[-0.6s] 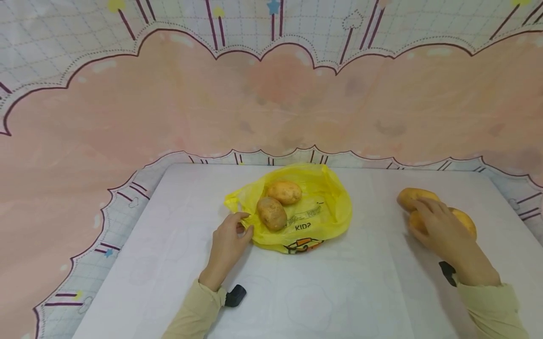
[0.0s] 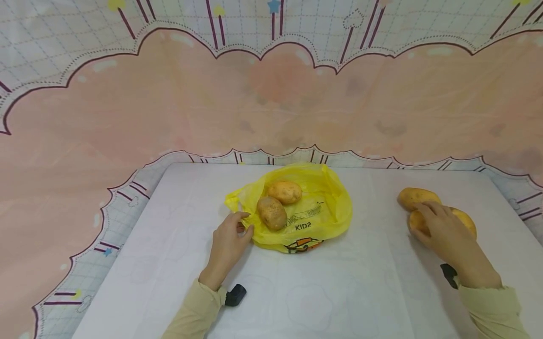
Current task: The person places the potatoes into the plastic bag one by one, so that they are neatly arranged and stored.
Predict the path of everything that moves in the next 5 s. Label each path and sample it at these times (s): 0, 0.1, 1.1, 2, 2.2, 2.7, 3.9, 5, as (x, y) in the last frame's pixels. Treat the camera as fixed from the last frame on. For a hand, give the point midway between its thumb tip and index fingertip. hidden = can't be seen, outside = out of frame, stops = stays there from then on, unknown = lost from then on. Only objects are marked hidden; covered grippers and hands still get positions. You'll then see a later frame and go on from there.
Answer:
brownish round potato: (420, 221) (420, 221) (420, 222) (409, 215) (405, 214) (392, 204) (373, 196) (360, 192)
right hand: (408, 219) (408, 219) (411, 221) (397, 214) (393, 213) (381, 204) (362, 196) (349, 192)

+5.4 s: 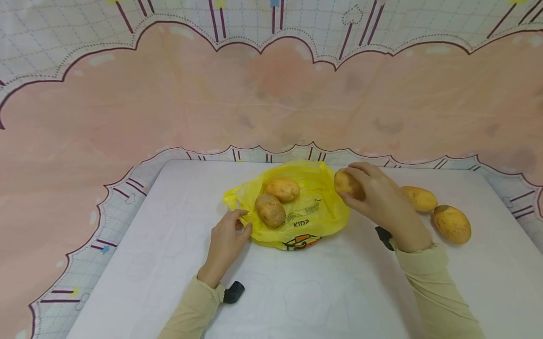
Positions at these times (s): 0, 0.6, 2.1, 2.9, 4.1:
brownish round potato: (348, 185) (334, 182) (313, 184) stops
right hand: (337, 184) (324, 183) (303, 185) stops

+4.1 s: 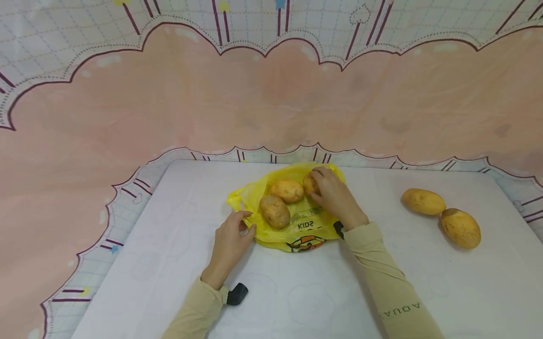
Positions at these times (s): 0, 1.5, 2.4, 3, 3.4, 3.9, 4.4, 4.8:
right hand: (303, 185) (325, 182) (348, 183) (358, 183) (368, 186) (382, 189) (390, 189) (395, 191)

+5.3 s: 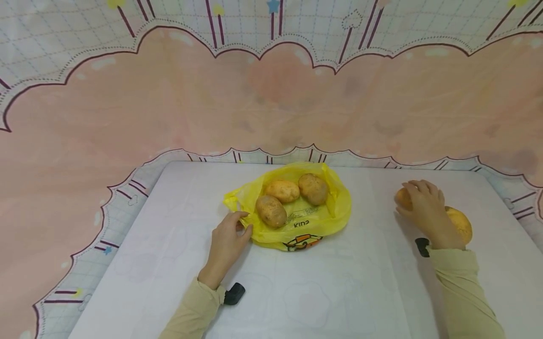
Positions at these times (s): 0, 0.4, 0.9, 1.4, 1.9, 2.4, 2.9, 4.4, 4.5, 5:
long yellow potato: (411, 199) (410, 199) (409, 198) (405, 194) (398, 190) (390, 187) (378, 186) (329, 190) (326, 190) (314, 194)
right hand: (394, 198) (397, 198) (396, 196) (390, 191) (386, 187) (379, 184) (366, 184) (320, 188) (317, 189) (305, 194)

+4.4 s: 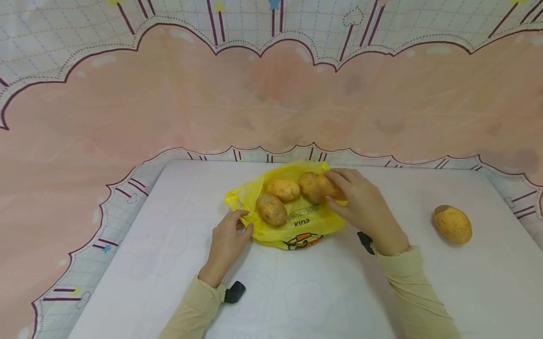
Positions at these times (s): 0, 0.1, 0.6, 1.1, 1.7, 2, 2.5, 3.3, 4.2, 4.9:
long yellow potato: (330, 187) (327, 187) (314, 192) (306, 196) (302, 204) (301, 206) stops
right hand: (321, 186) (318, 187) (306, 192) (297, 197) (292, 202) (291, 205) (289, 206) (290, 204) (311, 203) (324, 201)

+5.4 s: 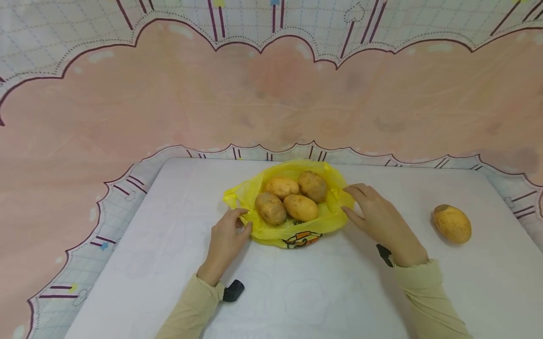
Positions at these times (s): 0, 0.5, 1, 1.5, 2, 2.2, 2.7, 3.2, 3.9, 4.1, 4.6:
yellow potato with dark end: (451, 224) (451, 224) (451, 224) (451, 224) (451, 224) (451, 224) (451, 224) (450, 222) (447, 221) (447, 219) (439, 212)
right hand: (338, 201) (355, 200) (377, 203) (399, 203) (426, 200) (434, 200) (442, 204) (440, 207) (434, 211) (432, 211) (421, 204)

